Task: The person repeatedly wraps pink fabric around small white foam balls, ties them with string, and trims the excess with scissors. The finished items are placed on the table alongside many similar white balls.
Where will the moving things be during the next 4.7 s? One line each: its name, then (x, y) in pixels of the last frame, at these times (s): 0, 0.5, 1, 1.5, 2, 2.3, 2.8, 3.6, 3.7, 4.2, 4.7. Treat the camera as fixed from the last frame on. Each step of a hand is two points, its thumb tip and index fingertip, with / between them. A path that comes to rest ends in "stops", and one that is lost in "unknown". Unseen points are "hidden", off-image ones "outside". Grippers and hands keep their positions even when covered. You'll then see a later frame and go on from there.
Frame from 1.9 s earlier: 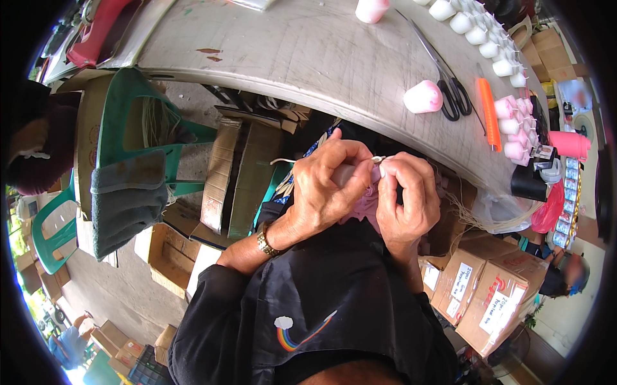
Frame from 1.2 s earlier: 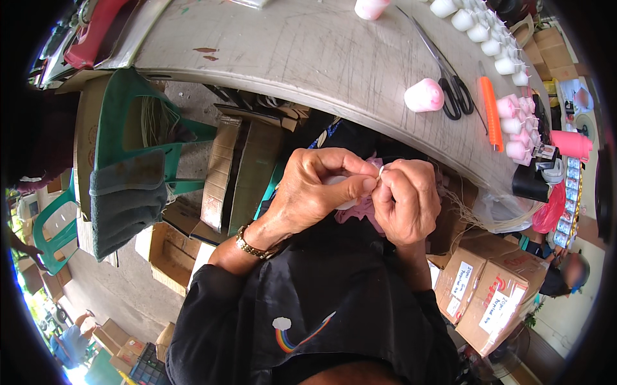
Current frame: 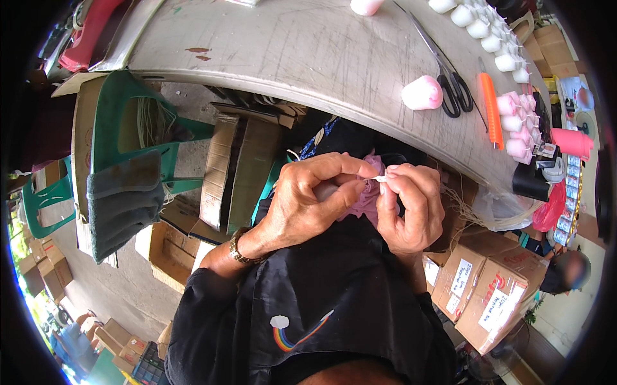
pale pink candle: (326, 192) (333, 198) (335, 187) (340, 165) (310, 140) (331, 156) (337, 167) (330, 170) (329, 172) (311, 165) (258, 165)
white wick string: (380, 179) (385, 184) (385, 173) (360, 117) (412, 185) (415, 185) (396, 195) (392, 203) (387, 205) hidden hidden
left hand: (357, 187)/(367, 172) (360, 195)/(371, 183) (360, 172)/(362, 165) (392, 192)/(376, 156) (356, 142)/(344, 131) (382, 166)/(363, 165) (385, 183)/(360, 190) (367, 193)/(353, 193) (364, 197)/(350, 195) (351, 192)/(326, 190) (301, 169)/(285, 168)
right hand: (386, 176)/(393, 171) (394, 175)/(398, 173) (380, 183)/(394, 159) (342, 191)/(338, 167) (424, 208)/(415, 196) (412, 204)/(398, 197) (391, 198)/(374, 201) (394, 211)/(380, 208) (388, 209)/(373, 206) (372, 206)/(358, 204) (373, 203)/(379, 197)

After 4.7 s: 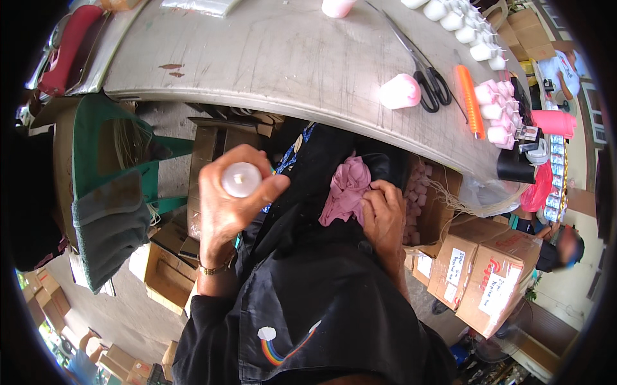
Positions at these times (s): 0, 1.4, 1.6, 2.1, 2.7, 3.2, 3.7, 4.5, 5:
pale pink candle: (241, 180) (351, 175) (338, 191) (305, 180) (349, 184) (366, 156) (362, 149) (368, 183) (366, 192)
pink cloth: (347, 191) (355, 236) (367, 230) (365, 226) (379, 201) (377, 197) (395, 207) stops
white wick string: hidden hidden (369, 136) (401, 153) (427, 168) (429, 160) (476, 207) (435, 206) (412, 207)
left hand: (284, 180)/(268, 180) (413, 205)/(384, 180) (399, 201)/(369, 185) (367, 188)/(350, 176) (375, 178)/(362, 162) (393, 161)/(372, 135) (409, 158)/(376, 134) (413, 197)/(387, 194) (396, 210)/(381, 208)
right hand: (359, 205)/(364, 198) (382, 216)/(356, 188) (379, 215)/(347, 182) (387, 213)/(360, 181) (409, 188)/(392, 167) (428, 190)/(396, 150) (421, 218)/(411, 162) (403, 224)/(398, 185) (397, 225)/(391, 196)

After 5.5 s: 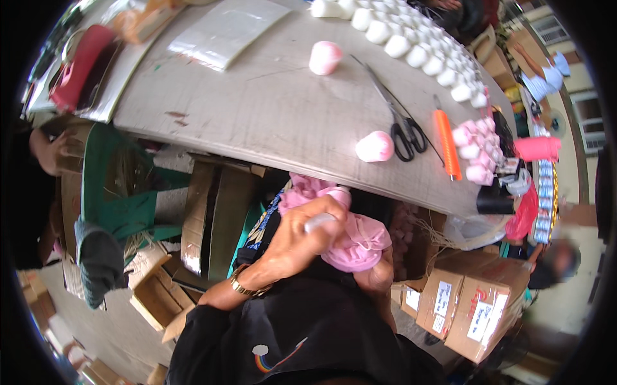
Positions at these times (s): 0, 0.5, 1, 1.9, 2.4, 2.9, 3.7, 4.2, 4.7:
pale pink candle: (321, 225) (309, 236) (320, 230) (329, 225) (330, 226) (293, 211) (261, 231) (270, 236) (278, 217)
black-handled scissors: (395, 116) (395, 116) (395, 116) (452, 268) (391, 221) (332, 252) (314, 248) (312, 242) (341, 203)
pink cloth: (349, 234) (334, 230) stops
white wick string: hidden hidden hidden hidden hidden (261, 189) (281, 203) (293, 207) hidden
left hand: (336, 226)/(340, 229) (309, 219)/(324, 226) (330, 245)/(330, 216) (354, 235)/(342, 223) (354, 226)/(338, 215) (299, 225)/(293, 201) (256, 212)/(302, 188) (264, 221)/(313, 195) (275, 207)/(312, 174)
right hand: (366, 251)/(359, 222) (424, 196)/(422, 189) (418, 127)/(428, 113) (460, 246)/(451, 224) (377, 210)/(373, 197) (336, 269)/(317, 246) (324, 271)/(309, 243) (323, 268)/(307, 238) (350, 228)/(348, 198)

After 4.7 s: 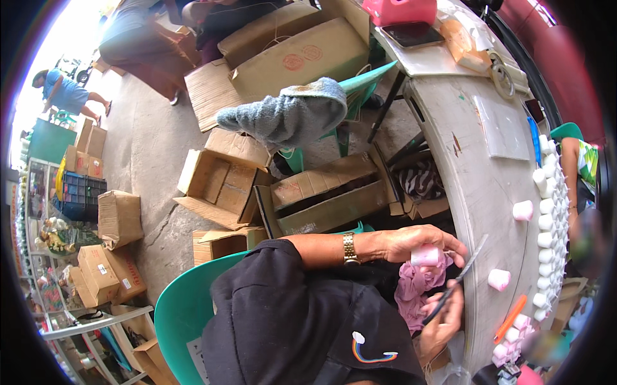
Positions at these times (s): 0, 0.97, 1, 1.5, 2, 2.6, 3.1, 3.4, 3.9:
pale pink candle: (425, 255) (410, 285) (410, 288) (502, 346) hidden hidden hidden hidden hidden
pink and white candle: (498, 279) (498, 279) (498, 279) (498, 279) (498, 279) (500, 290) (500, 298) (494, 295) (465, 281)
black-handled scissors: (453, 286) (512, 289) stops
white wick string: hidden hidden hidden (443, 273) (453, 299) (463, 327) (457, 338) (461, 329) (469, 312)
left hand: (440, 250)/(463, 255) (435, 264)/(438, 278) (438, 264)/(440, 282) (422, 289)/(431, 291) (460, 293)/(463, 290) (491, 293)/(525, 265) (490, 315)/(502, 292) (486, 317)/(504, 293) (457, 299)/(482, 275)
right hand: (440, 304)/(454, 287) (410, 294)/(428, 282) (409, 295)/(427, 285) (496, 345)/(504, 349) (465, 294)/(477, 273) (485, 316)/(489, 309) (484, 324)/(484, 322) (486, 319)/(490, 315) (466, 312)/(475, 310)

